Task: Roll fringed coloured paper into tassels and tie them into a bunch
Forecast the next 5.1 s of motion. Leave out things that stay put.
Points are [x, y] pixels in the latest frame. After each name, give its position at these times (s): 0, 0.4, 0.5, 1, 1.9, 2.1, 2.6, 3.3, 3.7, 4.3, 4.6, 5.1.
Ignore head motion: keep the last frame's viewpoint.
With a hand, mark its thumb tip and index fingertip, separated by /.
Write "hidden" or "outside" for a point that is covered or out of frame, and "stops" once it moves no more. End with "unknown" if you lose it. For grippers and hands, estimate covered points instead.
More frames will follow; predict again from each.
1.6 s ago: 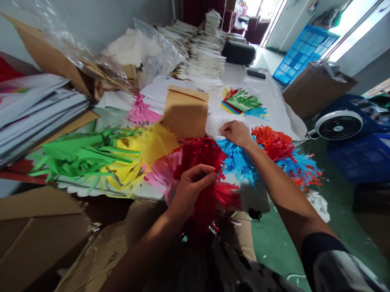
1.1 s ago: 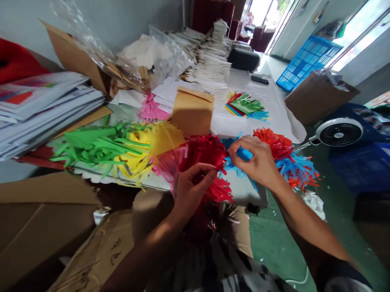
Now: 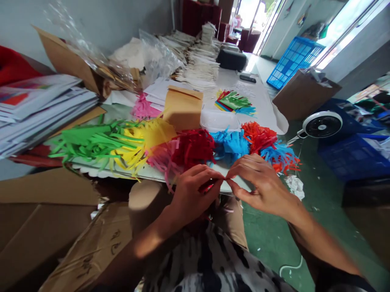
red paper tassel: [210, 188] [209, 182] [211, 182] [219, 184] [218, 190] [228, 185] [272, 135] [260, 140] stops
stack of pink fringed paper: [165, 158] [165, 158] [165, 158] [165, 158] [165, 158] [165, 158] [165, 158] [165, 158] [165, 158] [166, 151] [172, 151] [174, 154]
yellow fringed paper sheets: [152, 135] [152, 135] [152, 135] [152, 135] [152, 135] [152, 135] [152, 135] [146, 130] [136, 130] [125, 123] stops
left hand: [223, 180]/[228, 182] [224, 179]/[223, 176] [226, 178]/[223, 176] [235, 180]/[233, 182] [225, 185]/[221, 195] [232, 188]/[230, 194] [188, 172]/[189, 175] [135, 131]/[139, 132] [124, 142]/[131, 133] [129, 137]/[136, 130] [156, 152]/[159, 140] [133, 142]/[131, 127]
right hand: [231, 180]/[229, 181] [234, 174]/[234, 177] [232, 175]/[231, 177] [239, 179]/[239, 182] [245, 179]/[242, 176] [243, 176]/[238, 184] [263, 153]/[259, 140] [181, 158]/[175, 150] [185, 150]/[184, 151] [180, 141]/[175, 132] [188, 145]/[184, 139] [194, 150]/[187, 133]

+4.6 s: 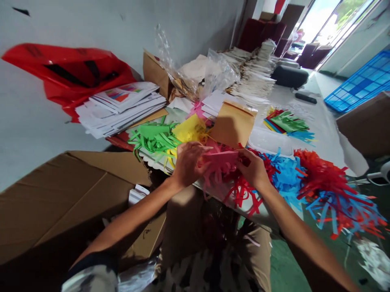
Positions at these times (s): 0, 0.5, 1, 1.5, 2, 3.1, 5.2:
pink fringed paper tassel: hidden hidden hidden hidden [217, 171] [225, 159] [375, 191]
stack of pink fringed paper: [219, 162] [221, 166] [225, 171] [223, 169] [216, 167] [212, 172] [221, 156]
left hand: [206, 160]/[212, 150] [190, 146]/[192, 133] [213, 165]/[216, 164] [215, 166]/[217, 164] [214, 169]/[214, 161] [206, 160]/[209, 159] [227, 142]/[226, 135]
right hand: [236, 161]/[232, 153] [241, 168]/[238, 149] [244, 174]/[239, 159] [238, 223]/[244, 235] [227, 163]/[227, 166] [239, 146]/[237, 146] [377, 213]/outside

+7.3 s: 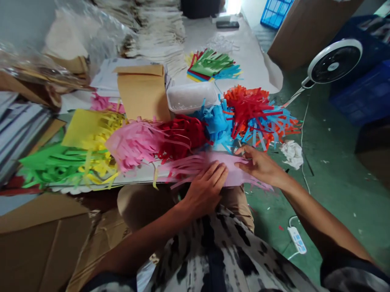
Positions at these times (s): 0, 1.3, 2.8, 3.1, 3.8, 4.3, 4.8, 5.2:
pink fringed paper tassel: [225, 169] [219, 168] [217, 166] [223, 164] [219, 171] stops
left hand: [222, 193]/[229, 170] [207, 168]/[202, 174] [158, 163]/[163, 165] [217, 180]/[222, 166] [213, 182]/[219, 177] [200, 170]/[195, 174] [199, 168]/[195, 173] [210, 176]/[218, 173]
right hand: [237, 162]/[237, 153] [233, 165]/[236, 168] [236, 179]/[227, 171] [235, 176]/[226, 170] [227, 180]/[222, 175] [230, 168]/[234, 171] [229, 164]/[235, 168] [234, 176]/[220, 174]

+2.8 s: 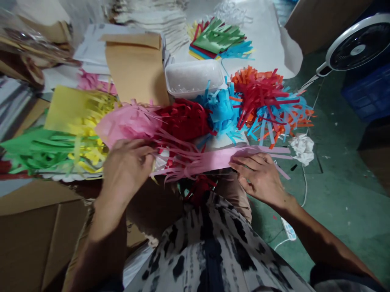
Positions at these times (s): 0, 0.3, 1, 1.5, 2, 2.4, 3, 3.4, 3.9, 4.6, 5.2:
left hand: [155, 153]/[160, 155] [219, 174]/[225, 160] [214, 175]/[221, 171] [200, 163]/[195, 166] [200, 160]/[195, 165] [211, 169]/[219, 166] [191, 170]/[201, 170] [213, 170]/[217, 168] [219, 166]/[216, 164] [202, 159]/[198, 161] [198, 166]/[205, 163]
right hand: [239, 173]/[230, 165] [238, 170]/[229, 163] [229, 174]/[224, 168] [233, 161]/[238, 164] [232, 157]/[239, 162] [237, 171]/[223, 168] [233, 172]/[224, 165] [230, 166]/[224, 162] [232, 161]/[230, 161] [230, 156]/[235, 157] [237, 165]/[226, 161]

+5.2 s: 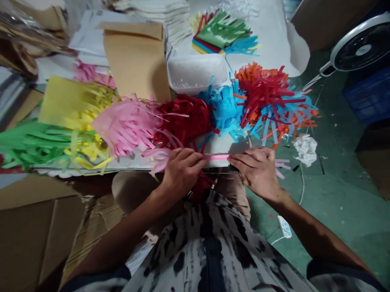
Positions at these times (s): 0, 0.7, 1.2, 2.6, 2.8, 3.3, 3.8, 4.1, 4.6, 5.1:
pink fringed paper tassel: [218, 157] [224, 155] [220, 155] [219, 149] [220, 157] [209, 183] [216, 168] [206, 164] [197, 161] [192, 161]
left hand: [200, 164]/[207, 162] [218, 158]/[217, 159] [209, 155]/[203, 156] [219, 156]/[215, 159] [225, 156]/[225, 166] [224, 172]/[223, 177] [228, 152]/[222, 153] [220, 141]/[211, 137] [203, 127]/[202, 130] [185, 123]/[188, 130]
right hand: [239, 164]/[228, 160] [233, 160]/[230, 157] [232, 154]/[236, 155] [229, 154]/[221, 153] [236, 155]/[228, 154] [234, 156]/[232, 157] [225, 142]/[222, 149] [214, 127]/[212, 138] [201, 72]/[200, 77] [195, 75]/[192, 75]

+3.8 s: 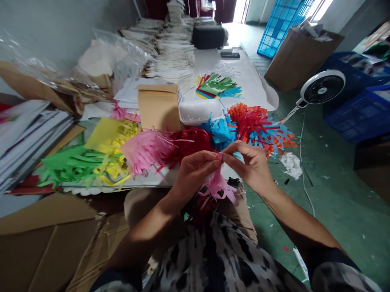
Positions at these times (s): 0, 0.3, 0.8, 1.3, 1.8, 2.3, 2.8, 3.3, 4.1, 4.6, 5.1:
pink fringed paper tassel: [218, 182] [209, 179] [202, 179] [199, 179] [200, 177] [207, 179] [208, 185] [217, 188] [242, 118] stops
pink fringed paper sheet: hidden hidden hidden hidden hidden hidden hidden hidden [145, 149] [128, 129] [208, 183]
left hand: [224, 162]/[221, 164] [218, 155]/[212, 154] [207, 147]/[206, 149] [194, 145]/[196, 150] [192, 146]/[193, 149] [206, 158]/[207, 160] [215, 164]/[214, 162] [219, 173]/[219, 182] [126, 147]/[120, 146] [103, 116]/[105, 112] [203, 185]/[201, 189]
right hand: [222, 156]/[220, 161] [214, 147]/[213, 154] [203, 112]/[202, 114] [198, 113]/[197, 112] [202, 131]/[205, 133] [208, 147]/[209, 151] [214, 158]/[213, 161] [221, 164]/[220, 169] [234, 144]/[227, 134] [229, 153]/[218, 142] [220, 193]/[216, 169]

